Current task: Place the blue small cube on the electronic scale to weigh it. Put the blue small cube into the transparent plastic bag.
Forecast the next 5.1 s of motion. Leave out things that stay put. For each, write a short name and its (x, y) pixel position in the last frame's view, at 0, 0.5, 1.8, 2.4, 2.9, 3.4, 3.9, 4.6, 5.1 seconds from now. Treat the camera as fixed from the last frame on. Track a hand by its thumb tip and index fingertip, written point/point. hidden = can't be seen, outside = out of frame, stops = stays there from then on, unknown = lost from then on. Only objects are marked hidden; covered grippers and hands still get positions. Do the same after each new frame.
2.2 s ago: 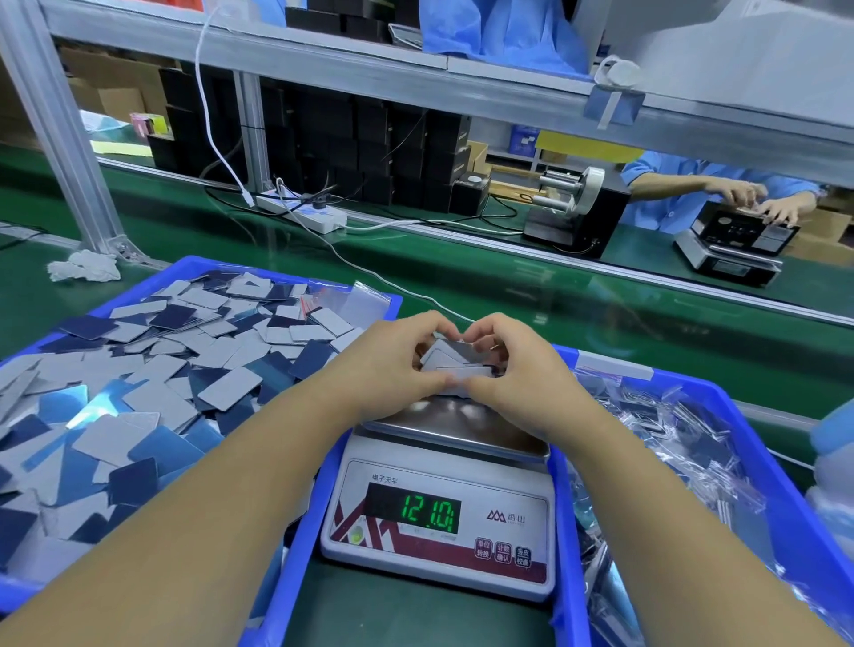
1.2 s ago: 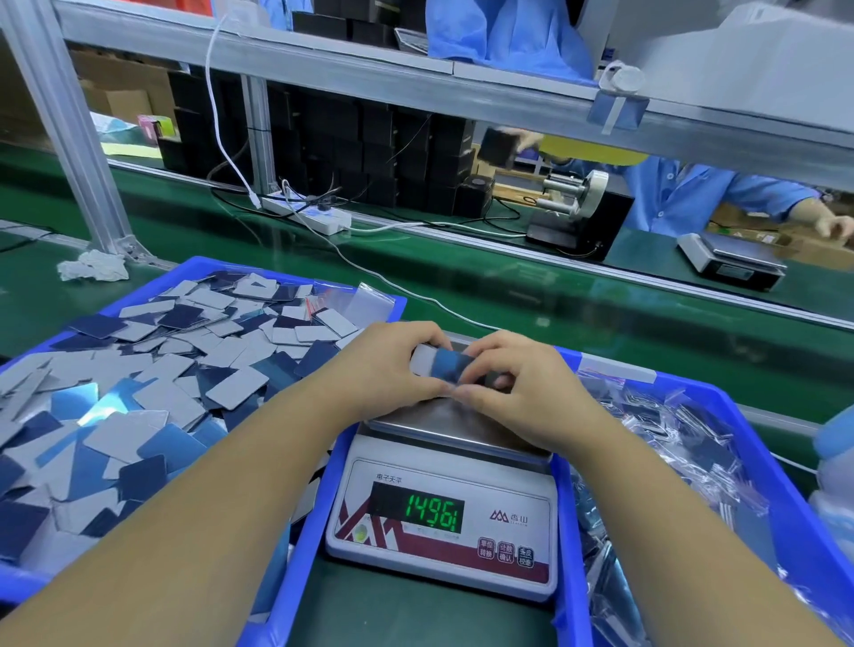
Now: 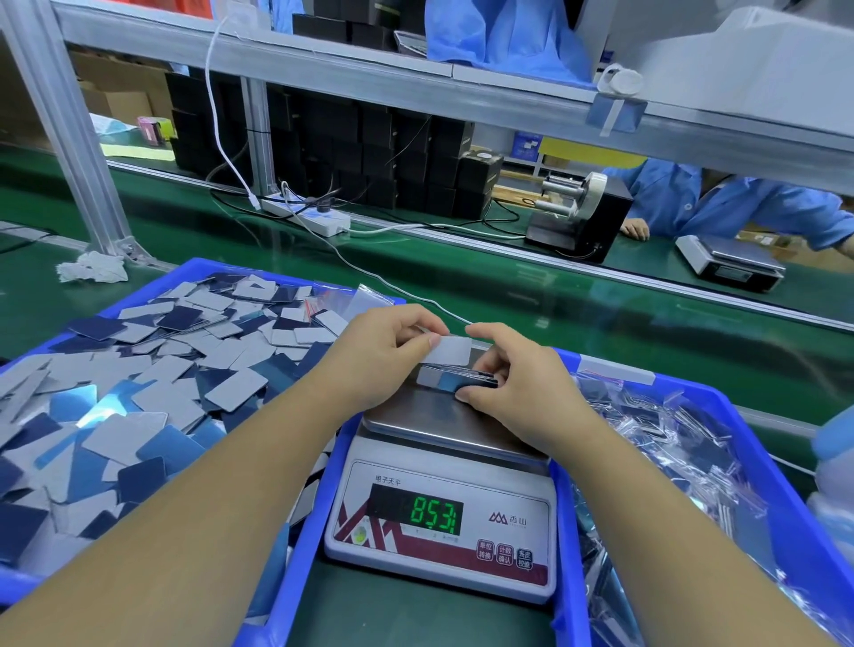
stack of small blue and grey plates: (455, 374) (461, 378) (438, 367) (437, 372) (480, 321) (486, 323) (476, 323) (476, 369) (474, 374)
small transparent plastic bag: hidden hidden (372, 294) (379, 296) (421, 295) (467, 291) (448, 321) (415, 315) (399, 310)
left hand: (435, 333)/(448, 339) (438, 341)/(461, 353) (360, 342)/(380, 320) (360, 315)/(375, 310) (431, 279)/(430, 289) (442, 301)/(451, 298) (460, 344)/(472, 347) (436, 332)/(445, 325) (439, 304)/(424, 337)
right hand: (457, 392)/(460, 330) (460, 389)/(462, 382) (440, 379)/(428, 364) (436, 383)/(425, 371) (475, 332)/(469, 323) (480, 333)/(478, 327) (477, 339)/(471, 315) (484, 376)/(474, 374) (480, 378)/(470, 373)

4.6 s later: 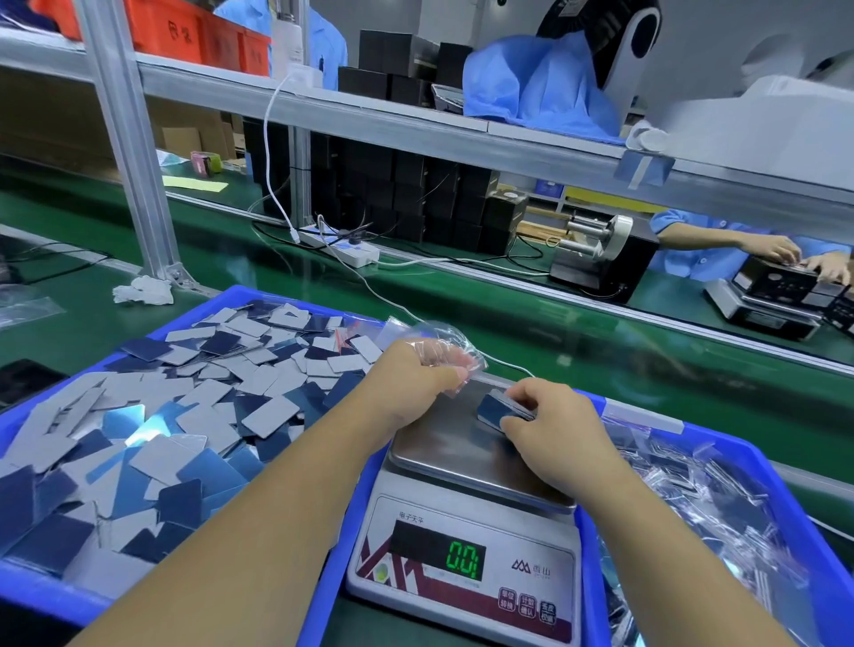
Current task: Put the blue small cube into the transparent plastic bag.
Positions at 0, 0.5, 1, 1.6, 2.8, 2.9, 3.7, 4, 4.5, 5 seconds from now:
stack of small blue and grey plates: (502, 410) (499, 414) (492, 379) (489, 376) (469, 345) (469, 344) (482, 383) (481, 395) (486, 408) (485, 408)
small transparent plastic bag: (443, 352) (428, 347) (428, 335) (451, 348) (465, 335) (465, 334) (485, 375) (484, 384) (487, 399) (486, 399)
left hand: (464, 370)/(473, 364) (468, 344)/(453, 375) (454, 308)/(458, 344) (482, 340)/(488, 366) (506, 379)/(493, 384) (505, 376)/(504, 382) (482, 382)/(488, 364) (479, 385)/(487, 371) (478, 367)/(478, 366) (479, 371)/(474, 373)
right hand: (509, 416)/(500, 414) (505, 418)/(495, 412) (493, 390)/(482, 379) (486, 383)/(481, 370) (482, 384)/(489, 380) (481, 382)/(482, 379) (502, 359)/(506, 361) (505, 373)/(503, 373) (516, 371)/(525, 352) (509, 379)/(519, 371)

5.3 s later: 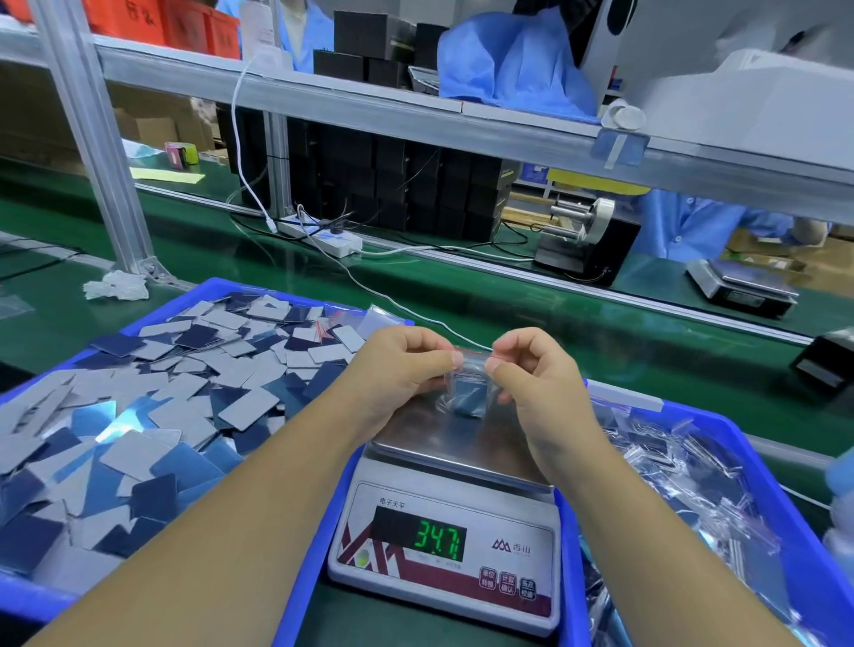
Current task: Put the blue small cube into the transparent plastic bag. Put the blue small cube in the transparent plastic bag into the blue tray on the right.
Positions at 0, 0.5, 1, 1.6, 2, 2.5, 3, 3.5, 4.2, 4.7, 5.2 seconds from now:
stack of small blue and grey plates: (468, 395) (466, 395) (459, 397) (453, 398) (469, 395) (468, 414) (465, 406) (465, 406) (479, 405) (605, 410) hidden
small transparent plastic bag: (470, 386) (466, 386) (460, 390) (454, 390) (469, 386) (464, 407) (460, 409) (460, 409) (473, 408) (602, 406) hidden
left hand: (461, 360)/(457, 361) (460, 358)/(459, 361) (465, 358)/(465, 360) (467, 358)/(468, 361) (458, 352)/(457, 352) (421, 319)/(428, 353) (397, 308)/(363, 340) (417, 327)/(422, 343) (444, 359)/(457, 360) (536, 391)/(563, 393) (370, 338)/(383, 342)
right hand: (486, 366)/(491, 354) (477, 366)/(488, 349) (470, 366)/(487, 350) (472, 365)/(492, 349) (486, 359)/(517, 349) (485, 388)/(487, 387) (485, 375)/(482, 391) (470, 388)/(474, 389) (460, 416)/(475, 388) (597, 421)/(604, 398) (460, 382)/(454, 376)

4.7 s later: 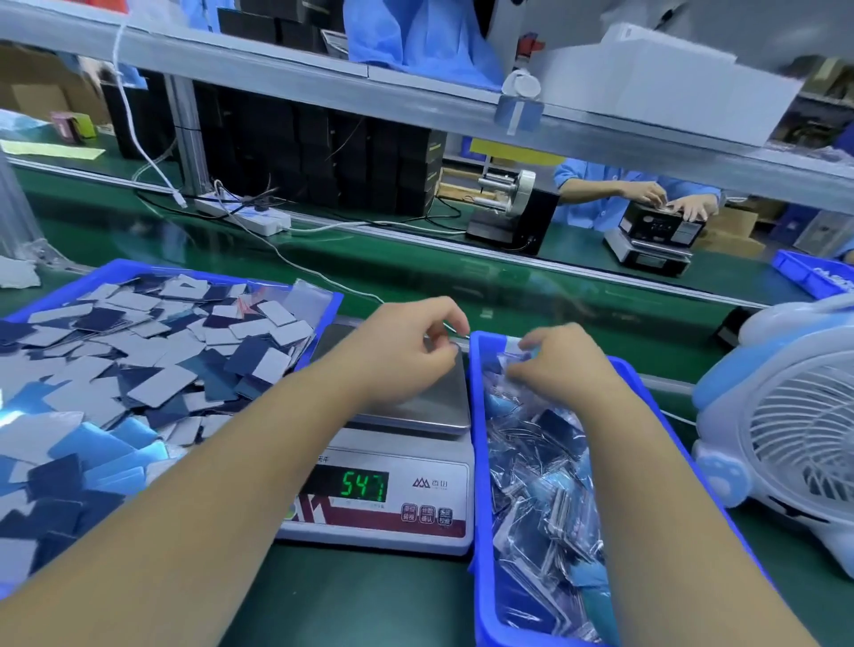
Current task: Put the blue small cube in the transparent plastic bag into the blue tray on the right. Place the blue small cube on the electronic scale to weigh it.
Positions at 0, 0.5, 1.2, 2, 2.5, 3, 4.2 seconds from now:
stack of small blue and grey plates: hidden hidden (224, 364) (224, 374) (314, 332) (359, 379) (367, 376)
left hand: (446, 342)/(468, 340) (285, 304)/(299, 308) (138, 260)/(155, 282) (154, 263)/(177, 287) (227, 363)/(227, 357) (250, 394)/(222, 377) (277, 320)/(288, 307)
right hand: (509, 368)/(516, 349) (378, 340)/(373, 337) (264, 372)/(221, 343) (252, 394)/(231, 370) (315, 341)/(322, 326) (348, 362)/(377, 353) (411, 341)/(404, 349)

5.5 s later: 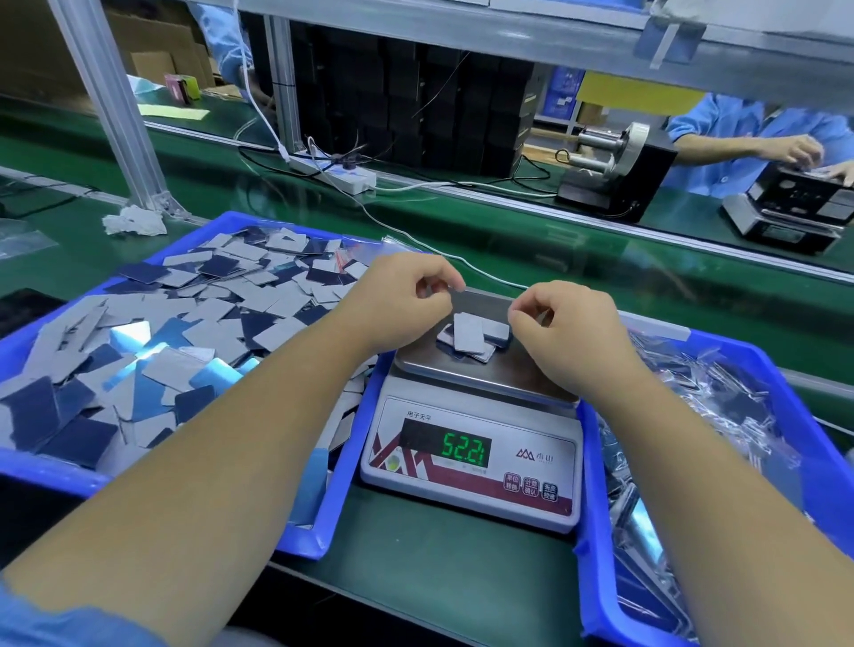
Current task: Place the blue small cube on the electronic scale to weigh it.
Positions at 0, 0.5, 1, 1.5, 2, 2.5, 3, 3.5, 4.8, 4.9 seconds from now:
stack of small blue and grey plates: (472, 336) (472, 336) (472, 336) (478, 357) (481, 322) (483, 317) (488, 320) (487, 315) stops
left hand: (439, 293)/(464, 291) (456, 319)/(478, 304) (477, 399)/(494, 333) (467, 378)/(482, 341) (475, 328)/(484, 325) (488, 316)/(461, 324) (477, 321)/(487, 323) (479, 322)/(476, 325) (469, 316)/(489, 303) (469, 318)/(483, 300)
right hand: (517, 312)/(511, 324) (504, 321)/(499, 309) (467, 390)/(473, 335) (471, 391)/(479, 345) (471, 355)/(496, 349) (471, 337)/(493, 320) (484, 335)/(495, 326) (488, 330)/(485, 274) (486, 320)/(482, 279) (487, 319)/(484, 276)

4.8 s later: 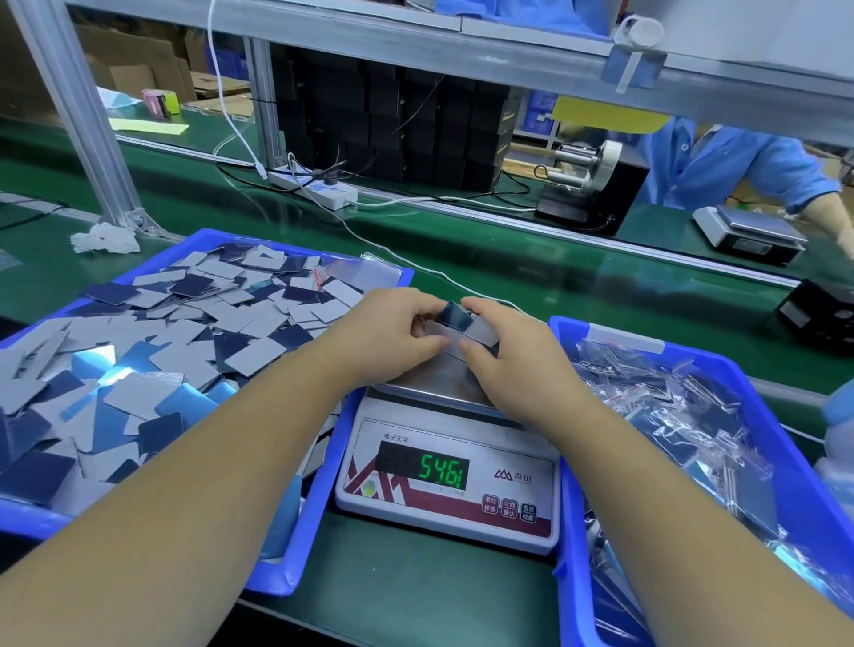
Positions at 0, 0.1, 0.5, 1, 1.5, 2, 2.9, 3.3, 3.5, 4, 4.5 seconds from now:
stack of small blue and grey plates: (460, 331) (461, 330) (459, 331) (459, 340) (461, 344) (461, 345) (464, 349) (469, 344) (484, 345) (469, 344) (461, 340)
small blue plate: hidden hidden hidden (461, 315) (463, 319) (457, 319) (461, 323) (520, 250) (503, 295) (477, 332) hidden
left hand: (446, 334)/(465, 322) (446, 337)/(460, 318) (449, 339)/(445, 339) (454, 333)/(464, 334) (454, 334)/(474, 303) (455, 339)/(461, 331) (456, 347)/(451, 343) (457, 345)/(450, 342) (472, 345)/(472, 335) (462, 342)/(463, 334) (461, 339)/(466, 330)
right hand: (463, 338)/(459, 297) (464, 337)/(460, 294) (465, 329)/(459, 291) (491, 315)/(472, 304) (494, 315)/(471, 309) (484, 324)/(469, 307) (484, 325)/(480, 324) (540, 264)/(544, 256) (524, 294)/(523, 276) (495, 322)/(483, 340) (483, 321)/(469, 305)

